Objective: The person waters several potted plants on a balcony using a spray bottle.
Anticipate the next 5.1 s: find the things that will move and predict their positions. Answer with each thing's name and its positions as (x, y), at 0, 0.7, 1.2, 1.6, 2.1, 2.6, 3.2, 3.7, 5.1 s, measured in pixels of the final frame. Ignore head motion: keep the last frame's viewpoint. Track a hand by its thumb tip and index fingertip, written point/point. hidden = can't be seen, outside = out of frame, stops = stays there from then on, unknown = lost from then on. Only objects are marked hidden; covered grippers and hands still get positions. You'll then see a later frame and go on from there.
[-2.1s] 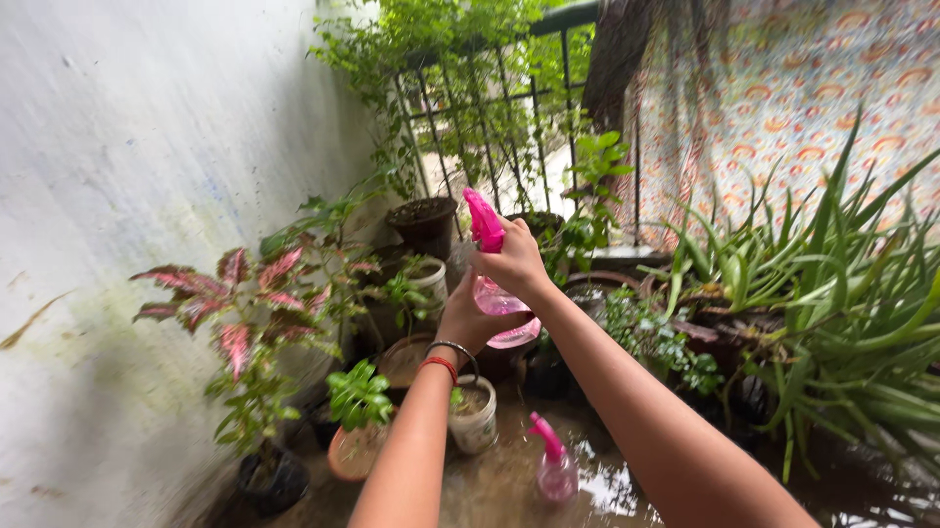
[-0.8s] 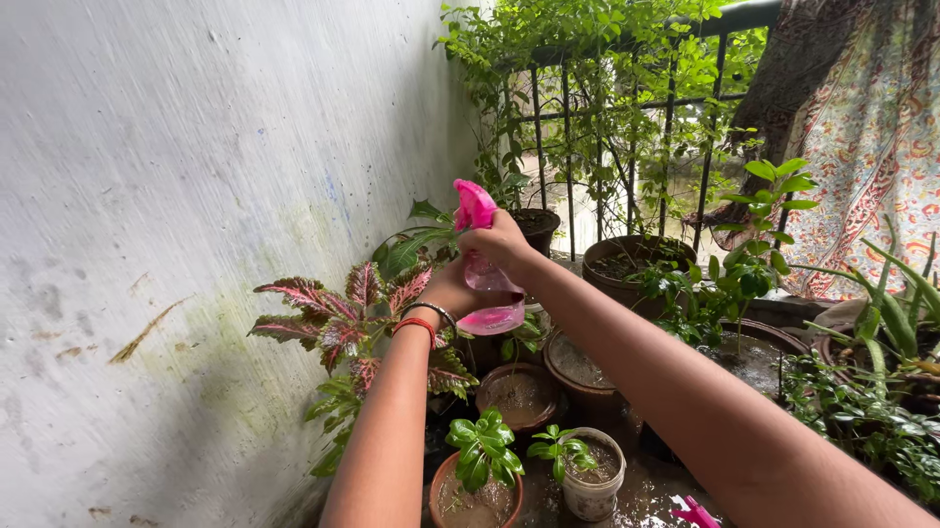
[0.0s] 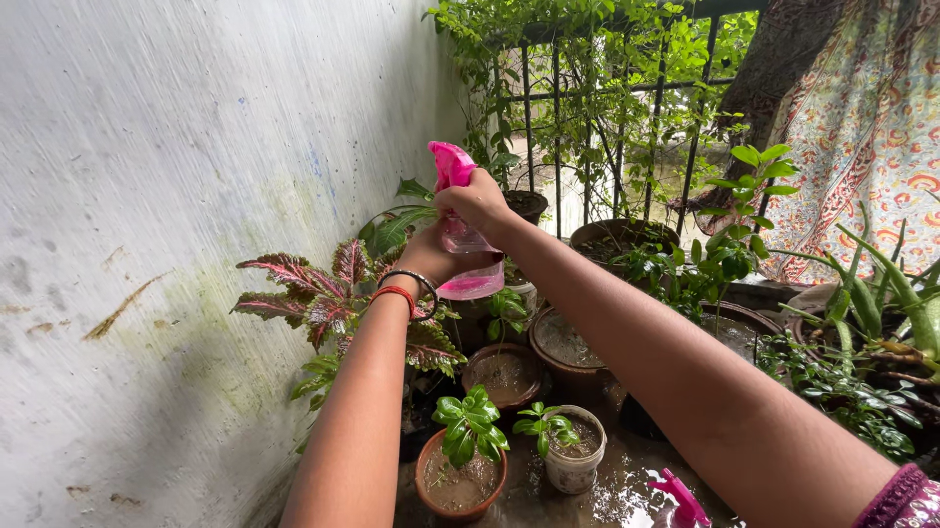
clear pink spray bottle with pink trigger: (463, 224) (468, 229) (480, 232) (524, 281) (542, 341) (528, 374) (523, 380) (531, 380) (612, 346)
left hand: (492, 263)/(463, 221) (498, 266)/(477, 229) (509, 269)/(488, 228) (550, 319)/(519, 271) (567, 384)/(542, 322) (547, 417)/(531, 367) (542, 418)/(530, 372) (551, 417)/(540, 376) (633, 387)/(623, 344)
right hand: (441, 203)/(440, 197) (440, 207)/(439, 197) (455, 210)/(457, 207) (504, 252)/(503, 244) (522, 313)/(522, 307) (508, 350)/(509, 346) (503, 356)/(505, 351) (512, 355)/(514, 351) (594, 318)/(590, 311)

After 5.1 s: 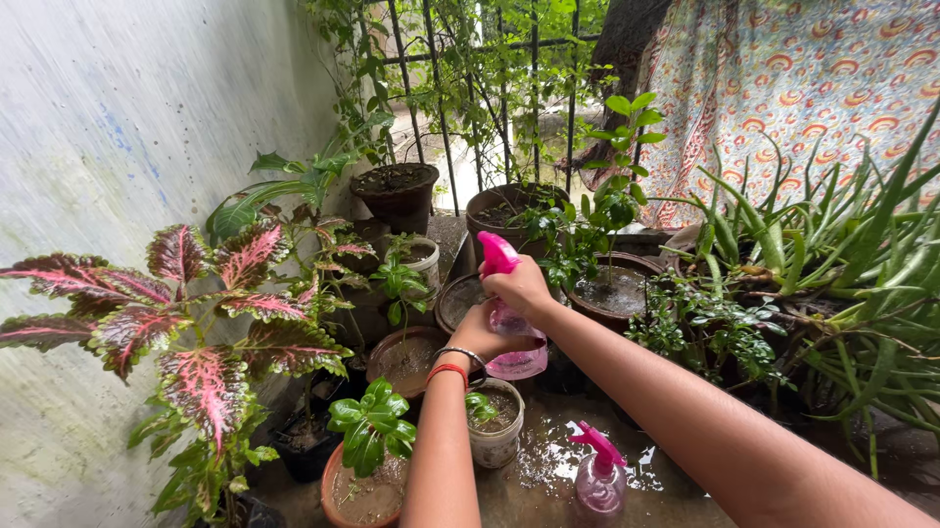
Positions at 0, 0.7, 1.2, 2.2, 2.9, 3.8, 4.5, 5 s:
clear pink spray bottle with pink trigger: (508, 309) (457, 346) (446, 329) (324, 233) (385, 199) (597, 252) (623, 295) (626, 307)
left hand: (533, 348)/(520, 305) (481, 369)/(476, 346) (472, 357)/(465, 330) (356, 276)/(342, 224) (419, 248)/(403, 199) (626, 306)/(578, 251) (651, 348)/(608, 290) (659, 361)/(623, 297)
right hand: (486, 283)/(482, 276) (433, 322)/(434, 325) (425, 305)/(428, 305) (284, 198)/(278, 194) (350, 161)/(347, 155) (568, 222)/(567, 203) (593, 280)/(595, 257) (600, 286)/(599, 264)

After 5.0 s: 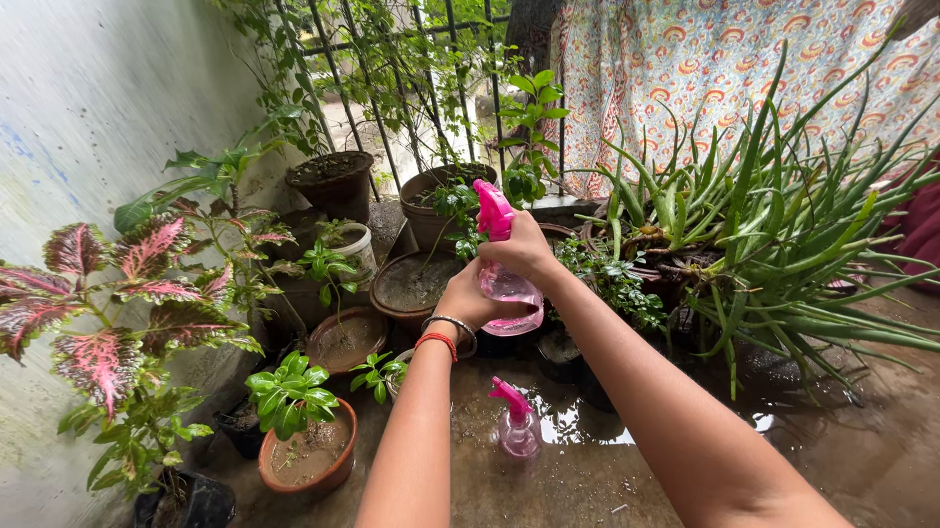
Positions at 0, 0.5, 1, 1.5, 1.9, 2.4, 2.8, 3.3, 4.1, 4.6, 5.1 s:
clear pink spray bottle with pink trigger: (505, 265) (518, 272) (518, 273) (516, 274) (532, 267) (553, 261) (548, 264) (528, 271) (462, 281) (407, 305) (369, 312)
left hand: (529, 308)/(506, 258) (540, 315)/(520, 273) (542, 317)/(523, 277) (540, 317)/(521, 279) (551, 316)/(536, 276) (572, 308)/(558, 268) (564, 312)/(553, 275) (543, 320)/(529, 278) (486, 322)/(476, 291) (433, 344)/(427, 306) (400, 349)/(376, 312)
right hand: (482, 249)/(482, 230) (494, 255)/(494, 239) (496, 258)/(500, 245) (492, 258)/(497, 244) (509, 250)/(511, 236) (534, 244)/(538, 234) (529, 248)/(535, 239) (507, 256)/(509, 240) (441, 266)/(441, 251) (382, 293)/(384, 273) (344, 300)/(338, 280)

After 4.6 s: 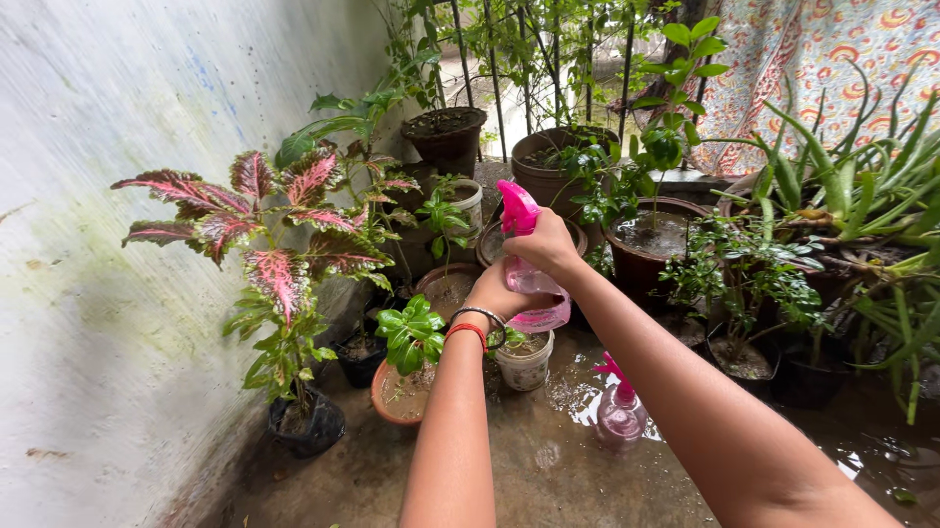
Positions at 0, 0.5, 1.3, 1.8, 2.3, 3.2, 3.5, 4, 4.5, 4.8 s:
clear pink spray bottle with pink trigger: (530, 261) (495, 262) (551, 244) (648, 229) (739, 222) outside outside outside outside (904, 224)
left hand: (555, 303)/(549, 265) (523, 302)/(499, 264) (577, 286)/(561, 244) (672, 278)/(647, 226) (757, 274)/(727, 214) outside outside outside outside/(904, 214) outside/(879, 217)
right hand: (507, 245)/(509, 226) (472, 247)/(468, 226) (529, 227)/(526, 203) (628, 210)/(627, 182) (715, 201)/(717, 189) outside outside outside (927, 185)/outside (861, 192)/(884, 178)

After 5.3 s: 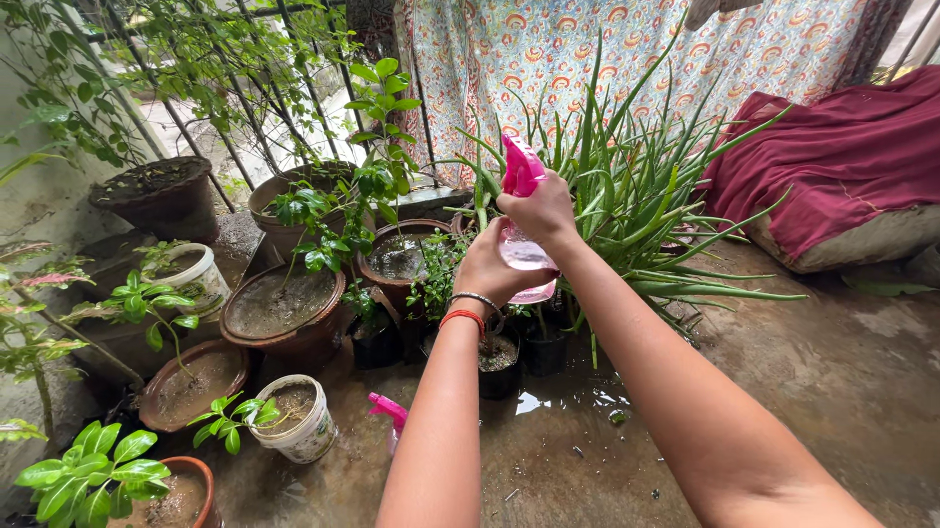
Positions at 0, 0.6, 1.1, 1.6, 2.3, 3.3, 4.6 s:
clear pink spray bottle with pink trigger: (526, 227) (523, 227) (558, 217) (622, 213) (628, 211) (533, 225) (410, 252)
left hand: (557, 274)/(514, 221) (551, 278)/(506, 223) (587, 264)/(549, 212) (645, 265)/(617, 216) (650, 260)/(622, 210) (555, 274)/(534, 226) (437, 297)/(404, 248)
right hand: (504, 197)/(507, 185) (500, 198)/(500, 188) (523, 200)/(531, 169) (602, 191)/(607, 177) (612, 186)/(622, 177) (514, 204)/(519, 199) (386, 235)/(391, 219)

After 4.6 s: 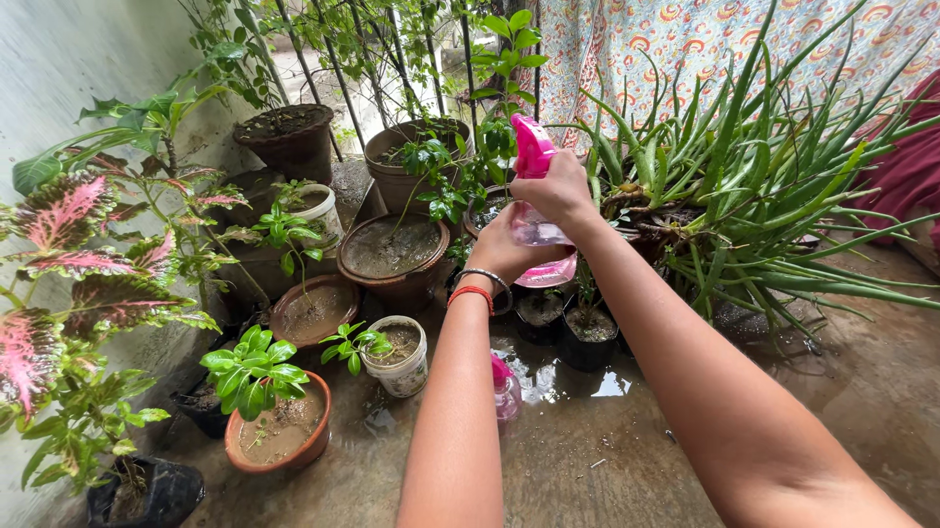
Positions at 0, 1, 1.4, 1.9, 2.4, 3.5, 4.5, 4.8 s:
clear pink spray bottle with pink trigger: (540, 207) (540, 212) (560, 206) (582, 200) (600, 199) (594, 178) (414, 250) (375, 271)
left hand: (568, 254)/(532, 203) (572, 258)/(539, 205) (593, 256)/(559, 197) (613, 251)/(578, 195) (631, 247)/(595, 199) (634, 230)/(584, 173) (448, 289)/(398, 248) (413, 313)/(377, 264)
right hand: (518, 186)/(523, 172) (519, 192)/(517, 174) (538, 188)/(538, 171) (559, 181)/(559, 165) (579, 179)/(583, 165) (572, 151)/(580, 146) (390, 231)/(392, 214) (342, 256)/(340, 236)

